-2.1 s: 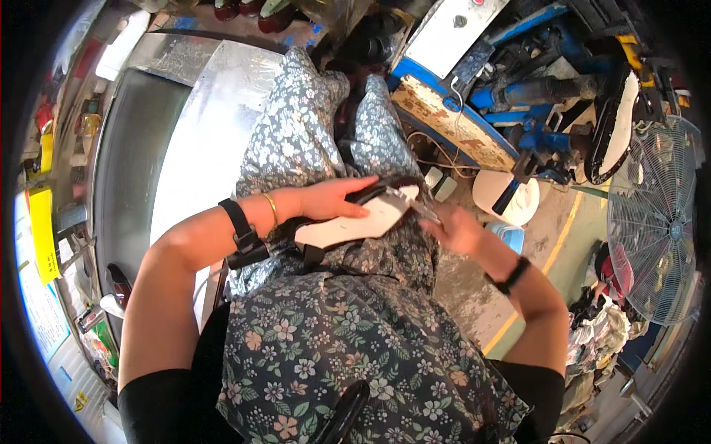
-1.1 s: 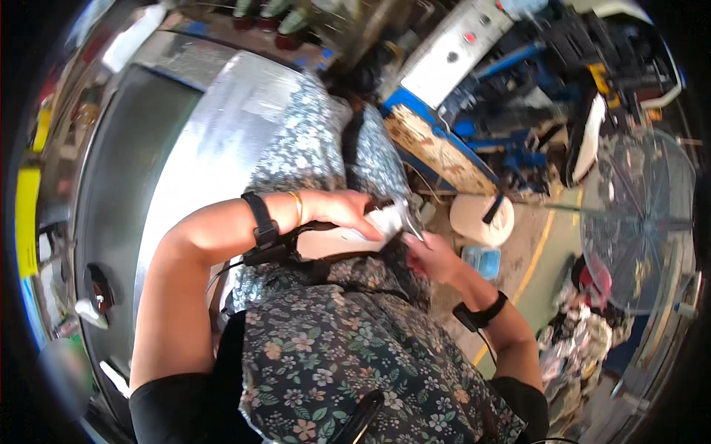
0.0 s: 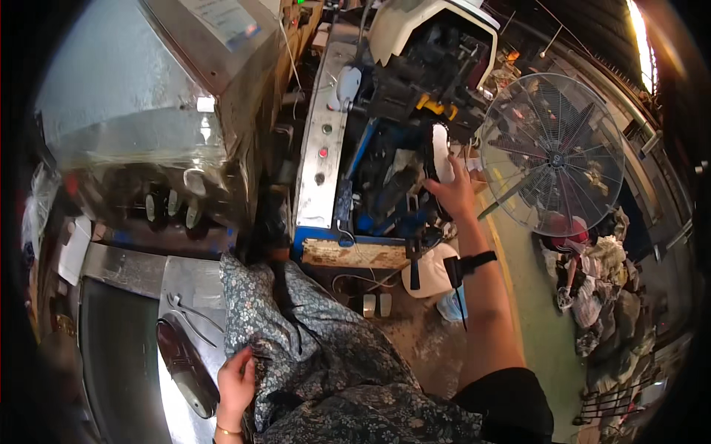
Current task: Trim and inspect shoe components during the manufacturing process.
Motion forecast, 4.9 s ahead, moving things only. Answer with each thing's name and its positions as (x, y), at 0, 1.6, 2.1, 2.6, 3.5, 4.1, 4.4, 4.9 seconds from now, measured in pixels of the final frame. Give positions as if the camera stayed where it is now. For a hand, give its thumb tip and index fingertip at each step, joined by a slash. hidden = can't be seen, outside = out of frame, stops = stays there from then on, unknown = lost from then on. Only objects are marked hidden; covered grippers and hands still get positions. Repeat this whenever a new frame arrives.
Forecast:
burgundy loafer on a green last: (185, 364) (177, 362) (195, 393) (226, 385) (366, 209) (231, 378) (228, 396) (228, 381)
burgundy loafer on a green last: (440, 158) (325, 351) (142, 240) stops
metal lasting pliers: (191, 316) (191, 316) (191, 316) (191, 316) (191, 316) (191, 316) (182, 312) (252, 322)
left hand: (250, 363)/(247, 352) (207, 388)/(170, 379) (181, 431)/(189, 411) (163, 364)/(188, 362) (222, 358)/(230, 351) (173, 338)/(191, 336) (176, 367)/(196, 368) (180, 343)/(194, 345)
right hand: (429, 185)/(452, 160) (366, 311)/(343, 307) (141, 290)/(135, 281) (270, 388)/(248, 361) (386, 256)/(391, 213) (250, 374)/(239, 340) (193, 342)/(192, 317) (266, 349)/(272, 355)

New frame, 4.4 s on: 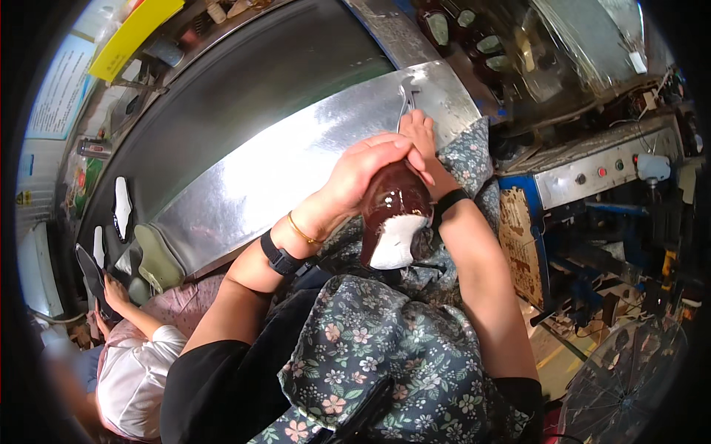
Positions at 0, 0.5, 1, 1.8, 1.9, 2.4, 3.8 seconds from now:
burgundy loafer on a green last: (396, 216) (400, 201) (420, 216) (421, 218) (425, 220) (421, 210) (570, 275)
metal lasting pliers: (408, 108) (508, 207) (462, 237) (446, 229) (452, 230) (455, 207) (403, 116)
left hand: (401, 138)/(417, 165) (416, 128)/(424, 145) (448, 153)/(454, 166) (442, 159)/(448, 171) (444, 158)/(451, 169) (445, 162)/(449, 153) (501, 219)/(506, 212)
right hand: (384, 134)/(408, 120) (480, 234)/(471, 241) (459, 268)/(458, 272) (435, 252)/(446, 261) (442, 253)/(452, 265) (459, 236)/(450, 242) (561, 333)/(579, 291)

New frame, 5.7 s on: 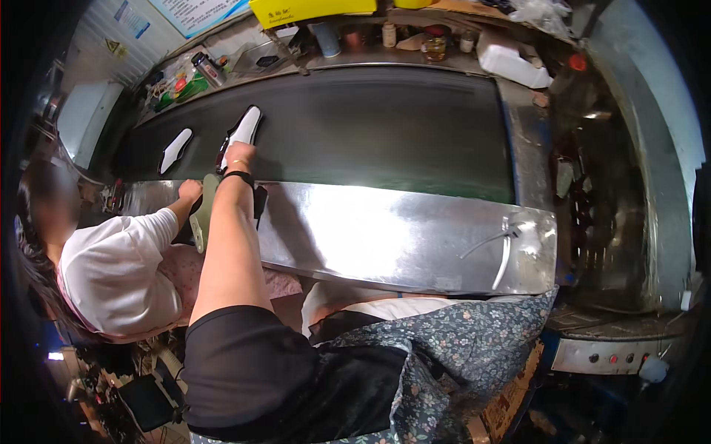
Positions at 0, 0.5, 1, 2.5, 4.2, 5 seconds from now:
burgundy loafer on a green last: (241, 135) (233, 137) (442, 176) (497, 365) (511, 377) (503, 351)
left hand: (241, 150)/(236, 150) (245, 157)/(239, 162) (397, 227)/(411, 209) (505, 339)/(518, 320) (521, 304)/(522, 298) (456, 368)/(485, 312)

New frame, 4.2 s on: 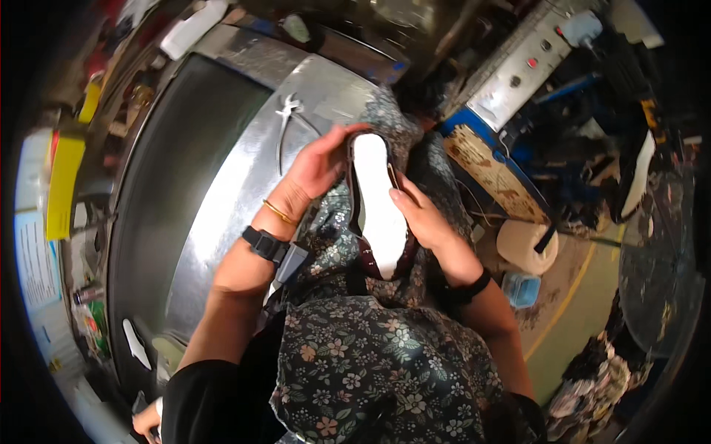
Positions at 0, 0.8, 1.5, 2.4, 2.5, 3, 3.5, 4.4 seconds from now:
burgundy loafer on a green last: (380, 206) (360, 201) (370, 252) (384, 252) (385, 251) (388, 250) (390, 254) (364, 206)
metal lasting pliers: (291, 125) (291, 125) (376, 176) (397, 280) (399, 278) (407, 270) (416, 277) (399, 170)
left hand: (356, 138)/(364, 131) (353, 253)/(331, 185) (366, 274)/(356, 232) (382, 247)/(377, 244) (383, 253)/(377, 241) (379, 266)/(369, 230) (408, 248)/(396, 235) (346, 119)/(375, 136)
right hand: (391, 194)/(387, 174) (438, 135)/(420, 131) (385, 207)/(401, 222) (412, 304)/(424, 292) (421, 307)/(431, 293) (415, 294)/(423, 289) (427, 304)/(438, 297) (373, 233)/(404, 211)

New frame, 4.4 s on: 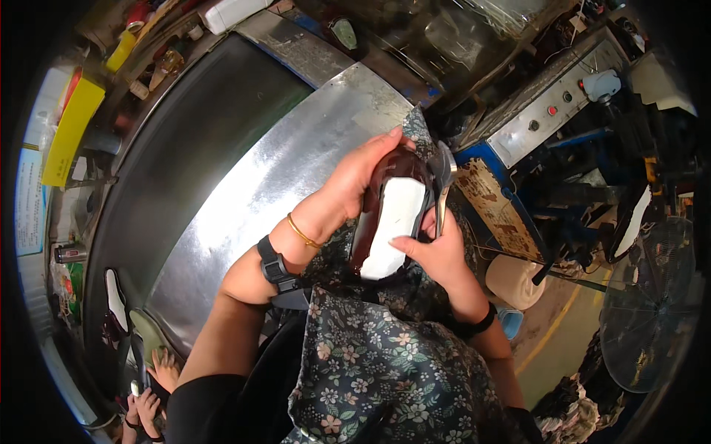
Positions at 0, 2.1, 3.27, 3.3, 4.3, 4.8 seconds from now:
burgundy loafer on a green last: (631, 222) (631, 222) (631, 222) (631, 222) (634, 201) (622, 186)
burgundy loafer on a green last: (392, 216) (398, 218) (364, 213) (361, 213) (254, 175) (296, 168)
metal lasting pliers: (443, 186) (426, 217) (339, 122) stops
left hand: (393, 132)/(414, 153) (409, 159)/(416, 172) (311, 151)/(356, 152) (308, 150)/(353, 151) (295, 235)/(271, 198) (391, 184)/(391, 163)
right hand: (394, 243)/(425, 227) (421, 250)/(431, 252) (364, 142)/(352, 146) (369, 148)/(347, 158) (619, 205)/(636, 200) (593, 219)/(630, 204)

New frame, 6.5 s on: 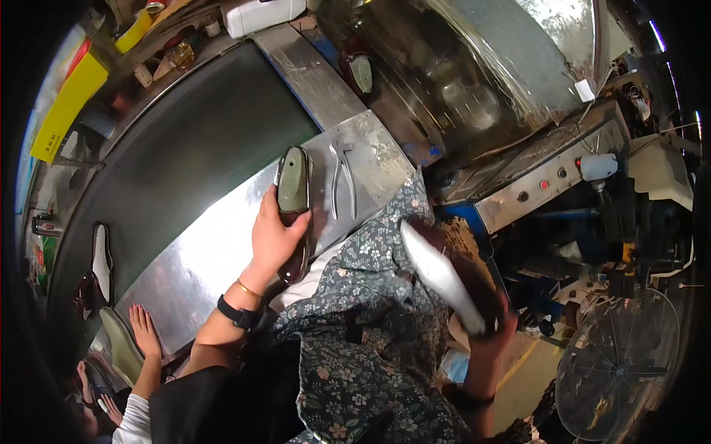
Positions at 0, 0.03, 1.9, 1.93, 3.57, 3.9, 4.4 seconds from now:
burgundy loafer on a green last: (453, 275) (452, 252) (414, 111) stops
burgundy loafer on a green last: (293, 211) (293, 211) (618, 302) (619, 301) hidden (628, 321) (628, 321)
burgundy loafer on a green last: (101, 261) (101, 261) (101, 261) (101, 261) (158, 197) (428, 378) (430, 327)
left hand: (305, 215)/(268, 185) (306, 217)/(268, 187) (368, 292)/(375, 275) (367, 292)/(373, 275) (180, 210)/(194, 199) (387, 322)/(387, 247) (413, 291)/(411, 237)
right hand: (509, 310)/(494, 289) (510, 288)/(494, 267) (581, 296)/(604, 291) (582, 295)/(604, 290) (409, 212)/(408, 192) (438, 265)/(457, 233) (416, 282)/(416, 252)

